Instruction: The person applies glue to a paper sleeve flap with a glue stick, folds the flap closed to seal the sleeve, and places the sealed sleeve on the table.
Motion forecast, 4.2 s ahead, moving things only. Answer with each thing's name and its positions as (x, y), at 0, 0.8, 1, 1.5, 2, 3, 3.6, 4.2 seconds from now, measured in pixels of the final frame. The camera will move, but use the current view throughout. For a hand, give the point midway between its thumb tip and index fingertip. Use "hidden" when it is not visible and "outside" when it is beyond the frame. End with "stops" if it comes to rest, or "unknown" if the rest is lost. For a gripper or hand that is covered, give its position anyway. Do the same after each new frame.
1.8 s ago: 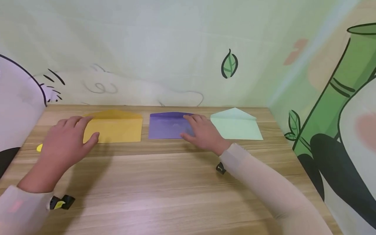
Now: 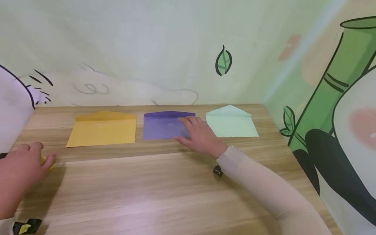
yellow glue stick: (50, 164) (98, 151) (108, 148) (135, 150) (153, 156) (161, 159) (165, 156) (164, 155)
yellow glue stick cap: (42, 159) (89, 147) (99, 145) (125, 147) (141, 152) (149, 154) (152, 152) (151, 151)
left hand: (52, 149) (103, 146) (112, 145) (136, 146) (150, 152) (151, 163) (147, 159) (144, 151)
right hand: (176, 127) (175, 130) (173, 132) (160, 143) (153, 157) (157, 162) (161, 156) (161, 156)

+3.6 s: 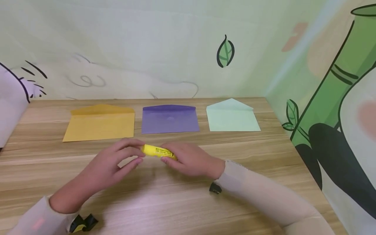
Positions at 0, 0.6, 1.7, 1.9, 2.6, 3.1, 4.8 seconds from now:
yellow glue stick: (163, 153) (163, 152) (163, 165) (163, 165) (163, 171) (165, 174) (183, 155)
yellow glue stick cap: (149, 150) (149, 149) (146, 167) (147, 167) (145, 173) (146, 175) (120, 163)
left hand: (145, 156) (142, 147) (147, 166) (148, 167) (145, 173) (145, 176) (131, 163)
right hand: (160, 152) (161, 151) (158, 166) (160, 166) (163, 170) (165, 172) (180, 157)

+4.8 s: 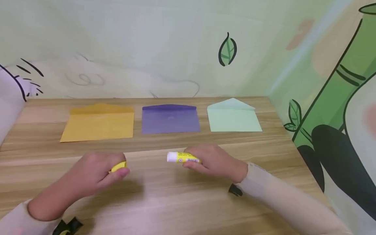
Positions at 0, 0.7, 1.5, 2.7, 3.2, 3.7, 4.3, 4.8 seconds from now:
yellow glue stick cap: (119, 167) (83, 150) (47, 153) (42, 153) (36, 156) stops
left hand: (130, 166) (97, 146) (56, 147) (66, 143) (122, 146) (136, 165) (155, 170) (162, 166)
right hand: (181, 159) (186, 158) (186, 158) (186, 154) (183, 153) (180, 153) (177, 155) (176, 156)

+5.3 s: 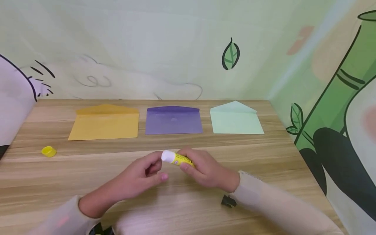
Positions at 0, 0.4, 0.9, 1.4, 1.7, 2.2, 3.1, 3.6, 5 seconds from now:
yellow glue stick: (178, 159) (172, 165) (168, 160) (167, 165) (168, 168) (165, 160) (166, 163) (166, 160) (165, 159)
left hand: (167, 167) (171, 161) (166, 158) (168, 163) (168, 164) (166, 156) (168, 161) (168, 160) (167, 157)
right hand: (176, 158) (172, 163) (175, 161) (174, 168) (176, 169) (175, 162) (175, 163) (173, 157) (173, 157)

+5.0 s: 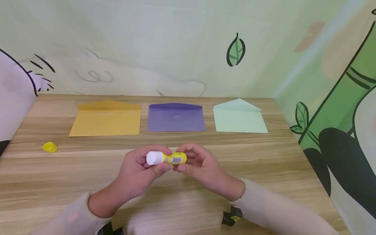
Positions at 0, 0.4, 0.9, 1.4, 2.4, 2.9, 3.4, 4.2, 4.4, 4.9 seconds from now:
yellow glue stick: (167, 159) (169, 163) (170, 167) (174, 176) (180, 153) (189, 148) stops
yellow paper envelope: (106, 118) (106, 118) (106, 118) (106, 118) (106, 118) (106, 118) (106, 125) (108, 129) (109, 131) (109, 140)
left hand: (170, 157) (173, 163) (173, 168) (176, 176) (146, 140) (111, 131) (107, 135) (102, 145) (103, 148) (104, 157)
right hand: (176, 156) (177, 160) (181, 167) (181, 171) (180, 156) (188, 151) stops

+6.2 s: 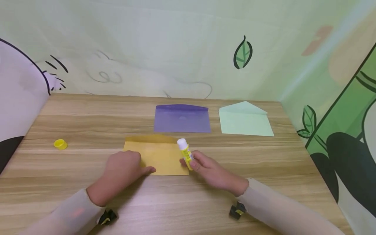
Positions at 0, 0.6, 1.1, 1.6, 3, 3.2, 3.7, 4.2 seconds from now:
yellow glue stick: (186, 153) (192, 155) (194, 155) (198, 157) (198, 151) (196, 149) (177, 142) (161, 142)
yellow paper envelope: (156, 155) (172, 157) (175, 159) (179, 158) (181, 158) stops
left hand: (146, 167) (152, 165) (153, 160) (154, 155) stops
right hand: (185, 159) (192, 160) (194, 159) (197, 161) (198, 153) (196, 149) (177, 137) (160, 137)

